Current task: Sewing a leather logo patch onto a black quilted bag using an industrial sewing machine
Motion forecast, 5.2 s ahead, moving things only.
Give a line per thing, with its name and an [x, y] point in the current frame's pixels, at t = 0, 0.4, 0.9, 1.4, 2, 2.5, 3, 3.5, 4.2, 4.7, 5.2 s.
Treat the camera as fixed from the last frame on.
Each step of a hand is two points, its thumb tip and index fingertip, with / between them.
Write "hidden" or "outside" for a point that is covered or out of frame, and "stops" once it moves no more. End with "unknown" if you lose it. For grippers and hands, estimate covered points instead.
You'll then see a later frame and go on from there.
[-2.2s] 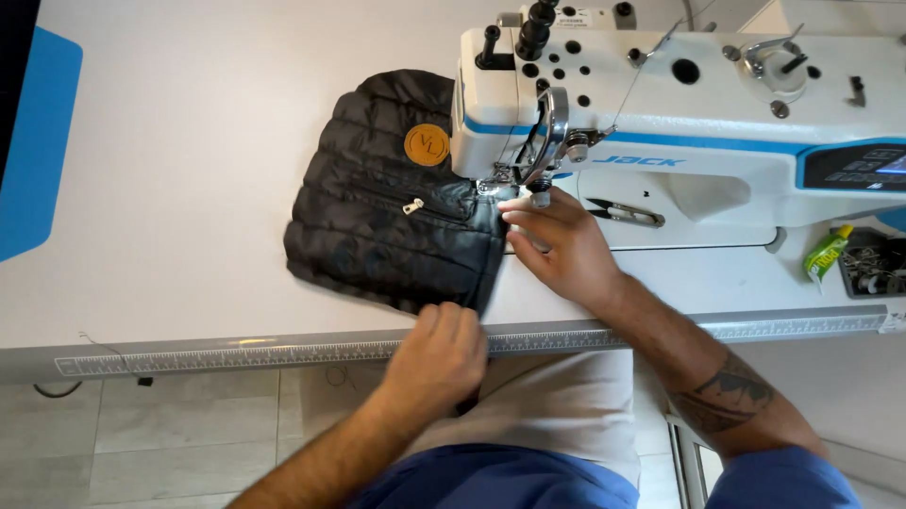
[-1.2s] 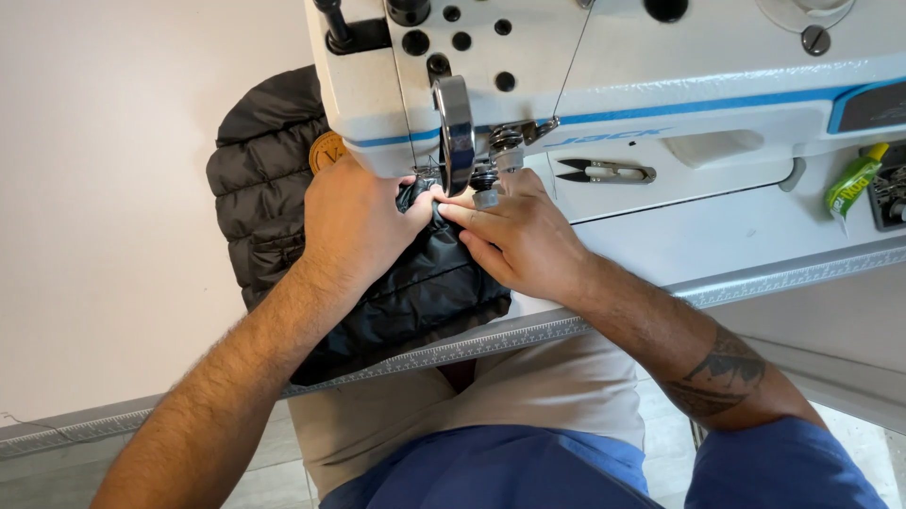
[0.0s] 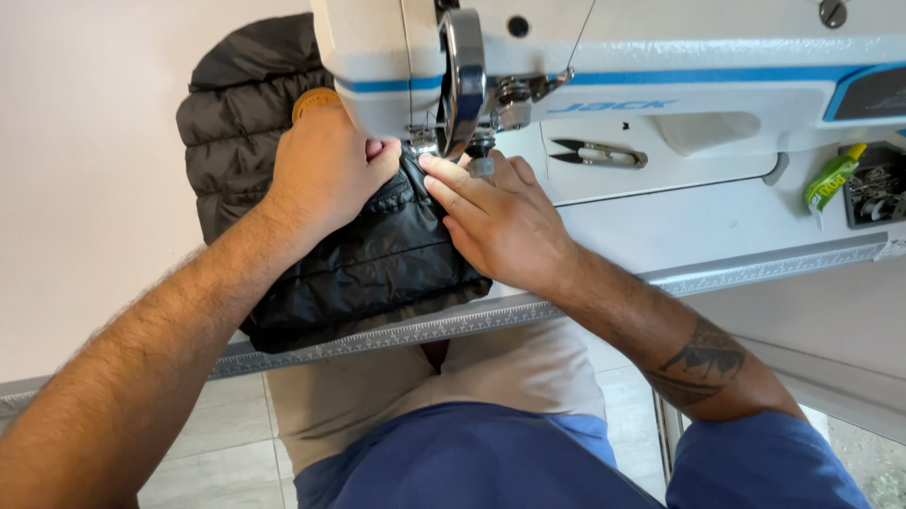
black quilted bag panel with leather logo patch: [326, 187] [333, 187] [335, 181] [335, 174] [333, 174] [334, 172] stops
left hand: [386, 148]/[371, 164] [415, 223]/[408, 203] [434, 232]/[412, 175] [428, 232]/[411, 176] [425, 221]/[421, 174] [435, 216]/[418, 165] [427, 215]/[415, 159] [422, 214]/[413, 162] [418, 207]/[410, 156] [425, 212]/[411, 153] [415, 217]/[415, 175]
right hand: [446, 218]/[423, 181] [449, 221]/[424, 186] [449, 224]/[424, 188] [463, 196]/[441, 188] [434, 219]/[434, 187] [439, 214]/[435, 197] [440, 218]/[434, 186] [441, 216]/[432, 190] [439, 210]/[431, 184] [454, 210]/[439, 198] [458, 213]/[445, 207]

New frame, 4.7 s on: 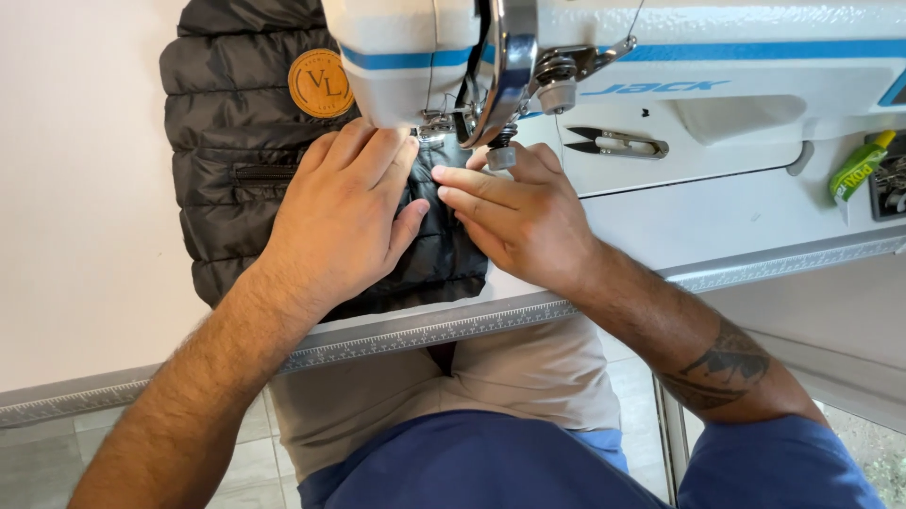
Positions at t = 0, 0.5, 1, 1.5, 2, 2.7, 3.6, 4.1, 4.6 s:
black quilted bag panel with leather logo patch: [321, 153] [319, 157] [318, 156] [319, 156] [319, 152] [313, 129] stops
left hand: [425, 205]/[409, 140] [416, 211]/[414, 164] [413, 215]/[416, 166] [413, 215]/[412, 166] [411, 207]/[407, 164] [405, 186]/[398, 147] [399, 205]/[420, 194] [396, 205]/[421, 193] [395, 196]/[414, 184]
right hand: [457, 202]/[441, 189] [463, 205]/[448, 199] [452, 213]/[438, 206] [454, 210]/[431, 194] [457, 211]/[432, 191] [456, 188]/[428, 170] [462, 200]/[448, 190] [464, 204]/[437, 187] [465, 198]/[435, 179]

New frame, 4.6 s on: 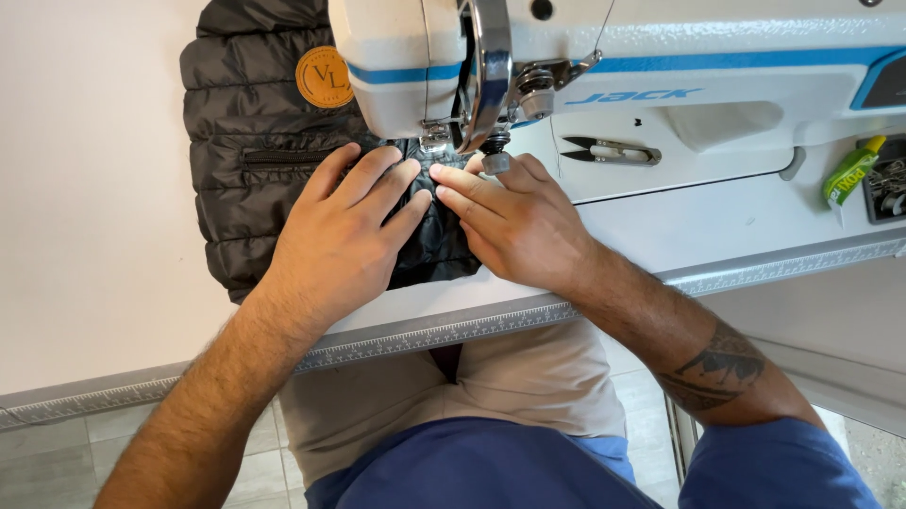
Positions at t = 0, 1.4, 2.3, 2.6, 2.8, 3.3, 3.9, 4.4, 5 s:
black quilted bag panel with leather logo patch: [330, 137] [324, 111] [317, 94] stops
left hand: [400, 203]/[418, 192] [385, 191]/[415, 173] [378, 166]/[397, 161] [414, 204]/[429, 195] [433, 198]/[428, 199] [430, 193]/[422, 205] [427, 186]/[414, 210] [432, 196]/[428, 211] [425, 186]/[420, 200]
right hand: [466, 205]/[438, 188] [465, 204]/[439, 189] [456, 210]/[439, 188] [460, 209]/[445, 198] [458, 208]/[450, 204] [456, 207]/[454, 209] [460, 204]/[453, 214] [457, 213]/[450, 215] [460, 215]/[440, 205]

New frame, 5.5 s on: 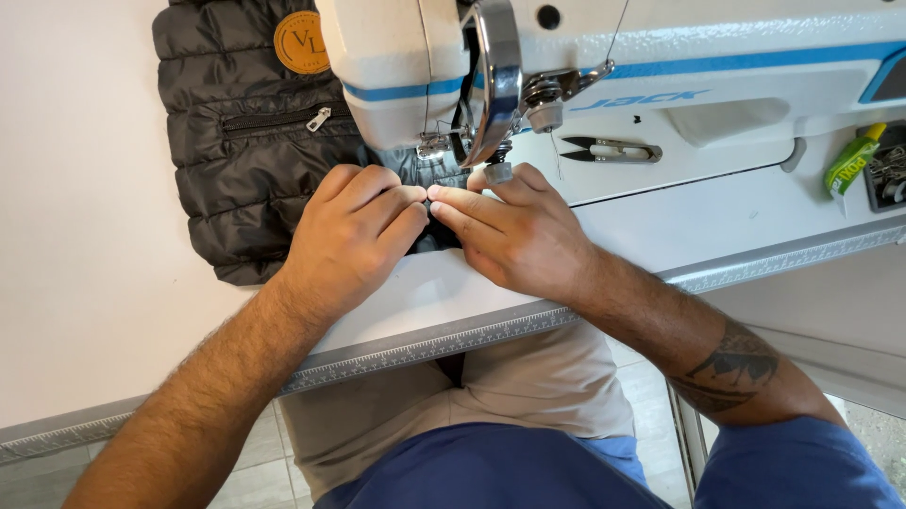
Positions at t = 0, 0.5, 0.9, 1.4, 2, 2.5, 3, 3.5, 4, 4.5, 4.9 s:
black quilted bag panel with leather logo patch: [309, 103] [305, 96] [297, 94] [286, 95] [304, 93] [306, 91] [304, 76] [301, 73] stops
left hand: [420, 195]/[417, 209] [419, 188]/[410, 207] [420, 191]/[411, 210] [417, 200]/[402, 211] [419, 190]/[412, 208] [417, 186]/[408, 205] [417, 179]/[406, 187] [424, 169]/[411, 178] [419, 169]/[409, 182] [414, 156]/[404, 170] [412, 169]/[399, 169]
right hand: [460, 224]/[437, 208] [461, 218]/[434, 201] [459, 223]/[430, 200] [460, 225]/[454, 218] [451, 227]/[453, 213] [452, 231]/[452, 215] [452, 228]/[453, 204] [458, 218]/[461, 201] [460, 203]/[456, 201] [445, 181]/[444, 191] [431, 178]/[432, 182]

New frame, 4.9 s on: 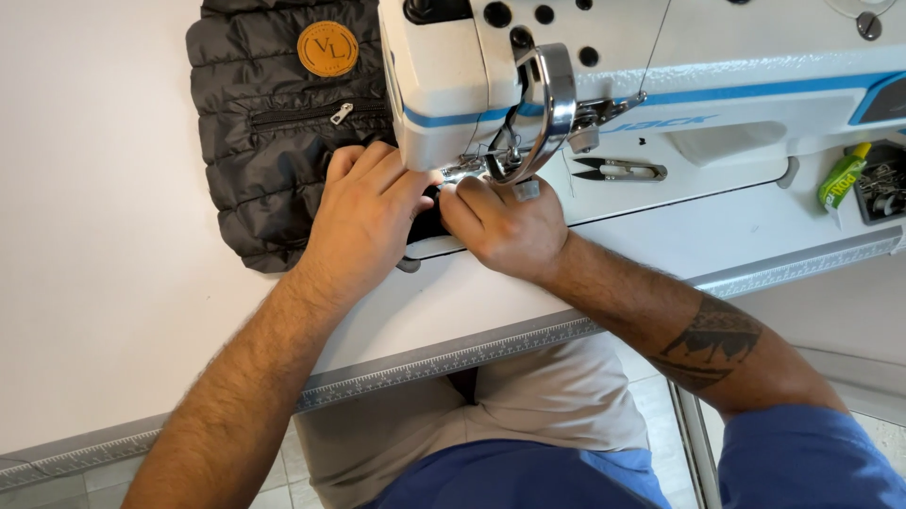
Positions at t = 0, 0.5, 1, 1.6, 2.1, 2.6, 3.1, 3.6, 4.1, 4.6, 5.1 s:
left hand: [435, 188]/[424, 187] [443, 189]/[425, 194] [433, 188]/[425, 202] [431, 190]/[426, 204] [441, 197]/[435, 200] [431, 190]/[433, 198] [442, 198]/[431, 216] [444, 201]/[432, 218] [449, 195]/[439, 211] [444, 194]/[435, 211] [434, 207]/[426, 225]
right hand: [453, 195]/[454, 200] [463, 205]/[469, 213] [474, 232]/[465, 230] [476, 236]/[468, 229] [476, 237]/[464, 228] [472, 231]/[479, 231] [474, 239]/[464, 228] [473, 237]/[464, 228] [475, 235]/[470, 234] [480, 231]/[476, 235] [479, 236]/[465, 231]

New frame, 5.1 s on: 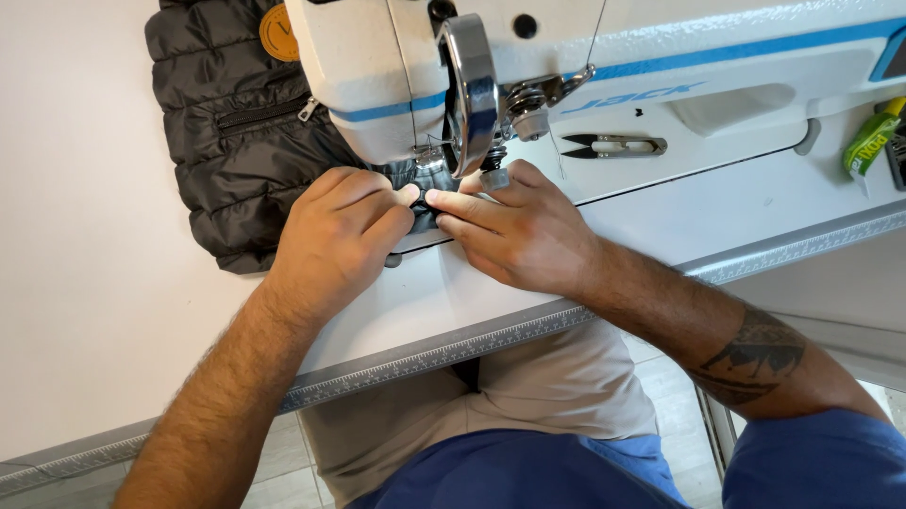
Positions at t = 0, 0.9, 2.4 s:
black quilted bag panel with leather logo patch: [299, 93] [294, 93] [281, 87]
left hand: [406, 198]/[401, 218] [406, 193]/[405, 208] [401, 186]/[397, 193]
right hand: [456, 227]/[442, 223] [458, 221]/[436, 211] [464, 212]/[452, 194]

